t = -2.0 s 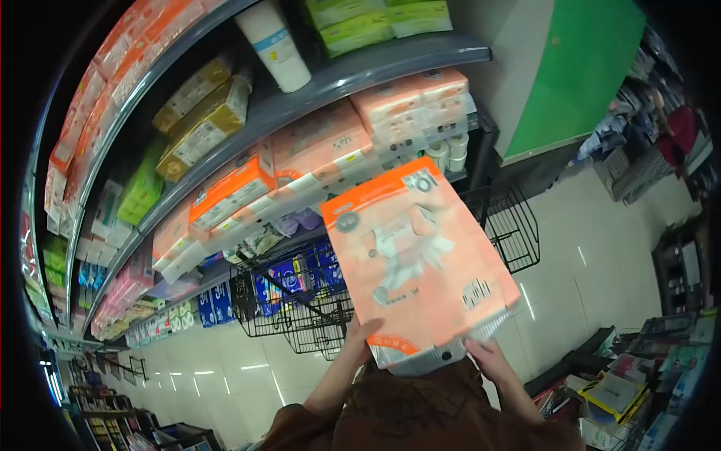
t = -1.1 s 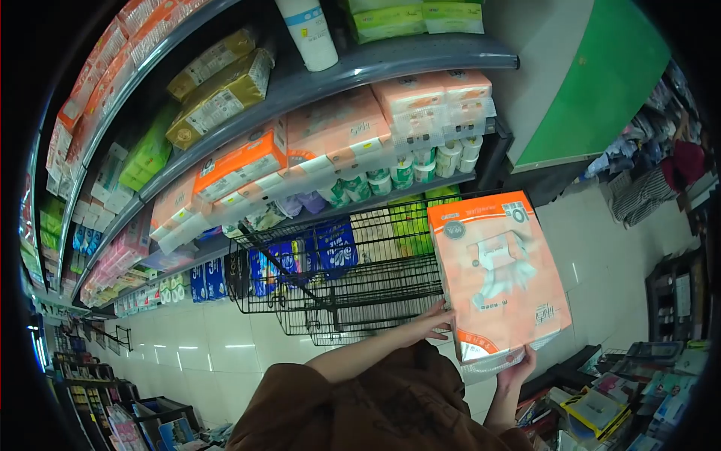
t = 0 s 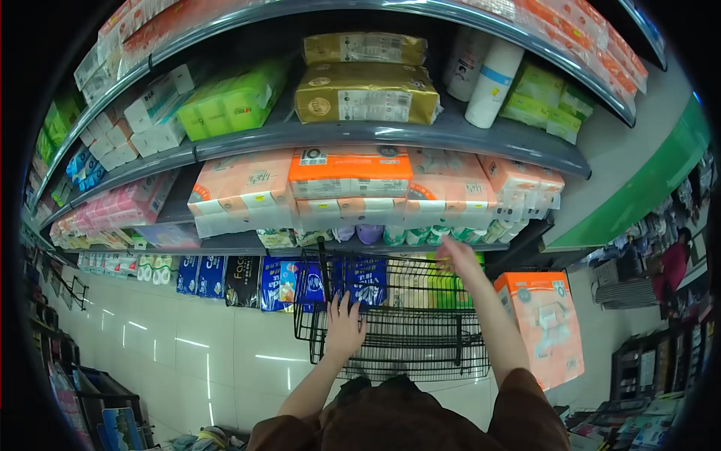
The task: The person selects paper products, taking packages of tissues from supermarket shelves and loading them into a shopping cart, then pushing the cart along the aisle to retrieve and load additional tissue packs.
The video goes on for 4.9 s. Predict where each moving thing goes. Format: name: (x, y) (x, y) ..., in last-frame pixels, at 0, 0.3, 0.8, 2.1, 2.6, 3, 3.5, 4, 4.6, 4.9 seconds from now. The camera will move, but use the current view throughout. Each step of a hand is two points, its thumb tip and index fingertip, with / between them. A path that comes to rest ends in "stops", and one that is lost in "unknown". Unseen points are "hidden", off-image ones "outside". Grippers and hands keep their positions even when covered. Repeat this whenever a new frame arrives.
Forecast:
orange tissue multipack: (448, 183) (450, 183) (458, 220) (446, 280) (452, 346) (452, 332) (448, 325) (459, 343) (476, 342) (476, 342)
black wire shopping cart: (411, 316) (410, 313) (408, 315) (399, 319) (399, 319) (399, 319) (384, 313) (379, 344) (373, 331) (373, 331)
left hand: (364, 320)/(356, 302) (359, 317)/(350, 301) (360, 316)/(354, 301) (416, 275)/(421, 275) (432, 334)/(436, 338) (435, 328)/(430, 320) (412, 337)/(401, 335) (421, 373)/(411, 367) (354, 234)/(357, 238) (335, 163)/(351, 184)
right hand: (445, 238)/(440, 250) (450, 192)/(443, 206) (470, 254)/(466, 272) (449, 360)/(440, 367) (458, 426)/(457, 428) (462, 414)/(461, 409) (467, 409)/(465, 405) (472, 424)/(471, 421) (440, 446)/(439, 441) outside/(419, 445)

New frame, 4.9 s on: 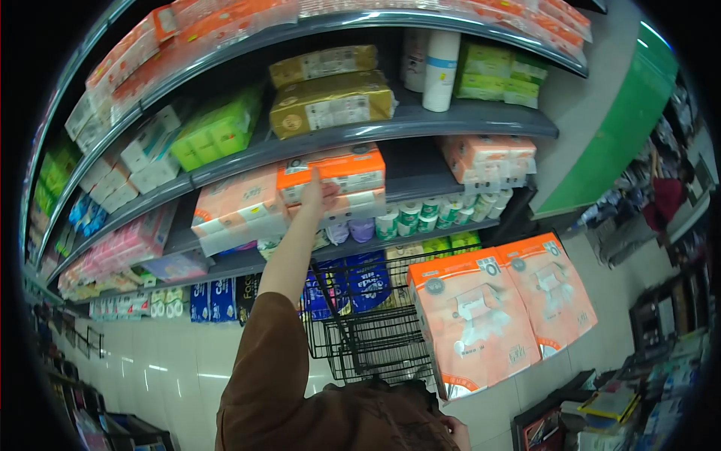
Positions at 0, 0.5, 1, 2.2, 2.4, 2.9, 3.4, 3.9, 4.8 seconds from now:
orange tissue multipack: (332, 171) (332, 171) (348, 177) (391, 265) (422, 315) (530, 296) (558, 295) (559, 291) (554, 279)
left hand: (315, 168)/(332, 184) (295, 179)/(312, 192) (324, 198)/(337, 205) (332, 341)/(339, 321) (351, 395)/(349, 361) (449, 316)/(430, 292) (532, 299)/(539, 274) (544, 284)/(539, 261) (386, 269)/(383, 260)
right hand: (440, 426)/(441, 420) (422, 427)/(426, 414) (422, 422)/(423, 412) (501, 334)/(498, 318) (499, 284)/(479, 281) (599, 318)/(587, 304) (550, 378)/(543, 368) (594, 332)/(602, 332) (573, 343)/(575, 338)

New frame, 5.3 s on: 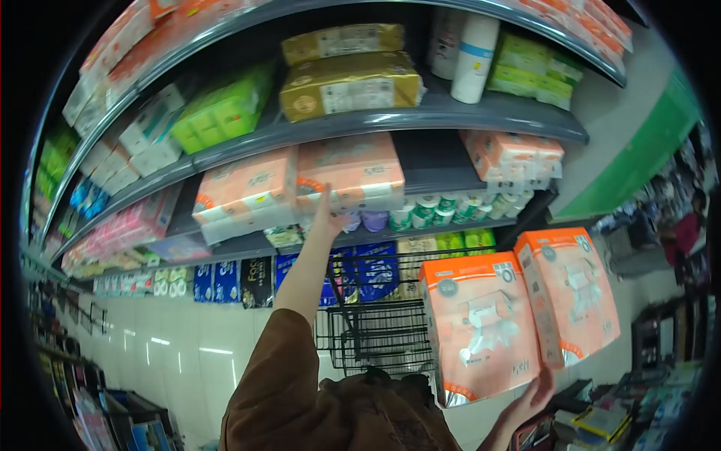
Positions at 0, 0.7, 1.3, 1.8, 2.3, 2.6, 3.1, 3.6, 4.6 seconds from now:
orange tissue multipack: (349, 173) (370, 188) (430, 305) (493, 326) (484, 308) (483, 306) (489, 299) stops
orange tissue multipack: (246, 187) (246, 187) (246, 187) (246, 187) (246, 187) (246, 187) (246, 187) (246, 187) (272, 226)
left hand: (328, 186)/(335, 201) (325, 217)/(345, 214) (369, 388)/(383, 361) (431, 393)/(422, 362) (461, 356)/(451, 337) (444, 350)/(435, 330) (349, 397)/(353, 392) (284, 403)/(287, 398) (196, 287)/(215, 281)
right hand: (539, 380)/(548, 369) (480, 366)/(478, 360) (465, 428)/(502, 355) (539, 395)/(551, 382) (497, 390)/(493, 389) (495, 389)/(489, 387) (431, 415)/(428, 412) (278, 315)/(282, 307) (297, 295)/(297, 300)

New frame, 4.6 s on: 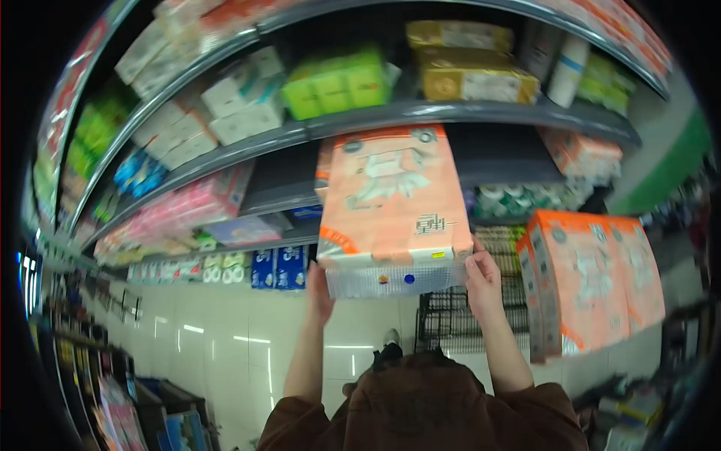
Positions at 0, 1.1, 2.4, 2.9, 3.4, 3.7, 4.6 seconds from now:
orange tissue multipack: (392, 203) (483, 298) (477, 292) (480, 294) (480, 294) hidden hidden
orange tissue multipack: (323, 171) (323, 171) (377, 166) (389, 203) (464, 295) (483, 292) (525, 355)
black wire shopping cart: (467, 310) (467, 310) (467, 310) (467, 310) hidden hidden (422, 302)
left hand: (311, 265)/(332, 258) (448, 341)/(430, 326) (331, 168)/(349, 180) (331, 232)/(348, 233) (401, 330)/(408, 322) (440, 349)/(417, 343) (440, 205)/(445, 207)
right hand: (468, 263)/(467, 268) (518, 363)/(534, 353) (423, 371)/(429, 368) (424, 379)/(431, 375) (450, 352)/(456, 347) (458, 368)/(459, 361) (443, 364)/(434, 349)

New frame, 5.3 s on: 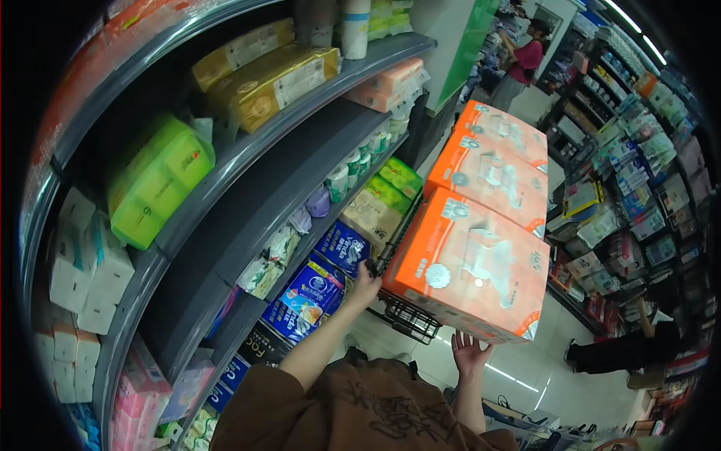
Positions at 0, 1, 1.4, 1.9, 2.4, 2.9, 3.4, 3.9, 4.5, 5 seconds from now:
black wire shopping cart: (411, 310) (408, 316) (410, 313) (404, 316) (400, 349) (389, 377) (362, 414) (326, 446) outside outside
left hand: (380, 277)/(372, 259) (372, 278)/(374, 261) (367, 264)/(373, 264) (369, 266)/(366, 262) (363, 310)/(364, 303) (343, 355)/(347, 349) (306, 404)/(313, 394) outside/(273, 431) outside outside
right hand: (495, 339)/(476, 328) (521, 333)/(506, 321) (444, 314)/(429, 311) (440, 316)/(427, 313) (431, 351)/(421, 347) (424, 391)/(410, 386) (391, 433)/(378, 427) outside outside outside

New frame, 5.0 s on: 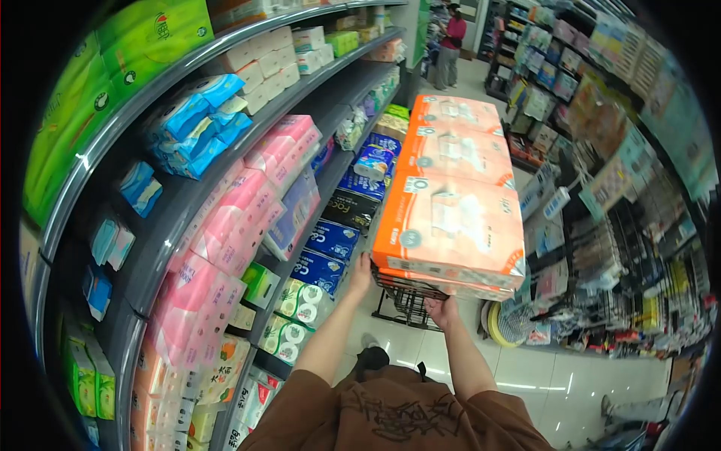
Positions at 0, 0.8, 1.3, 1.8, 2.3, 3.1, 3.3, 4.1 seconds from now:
black wire shopping cart: (410, 302) (369, 442) outside outside outside hidden hidden hidden
left hand: (365, 254)/(367, 253) (321, 394)/(330, 386) outside outside outside outside unknown
right hand: (448, 285)/(433, 286) (423, 413)/(403, 416) outside outside outside outside unknown

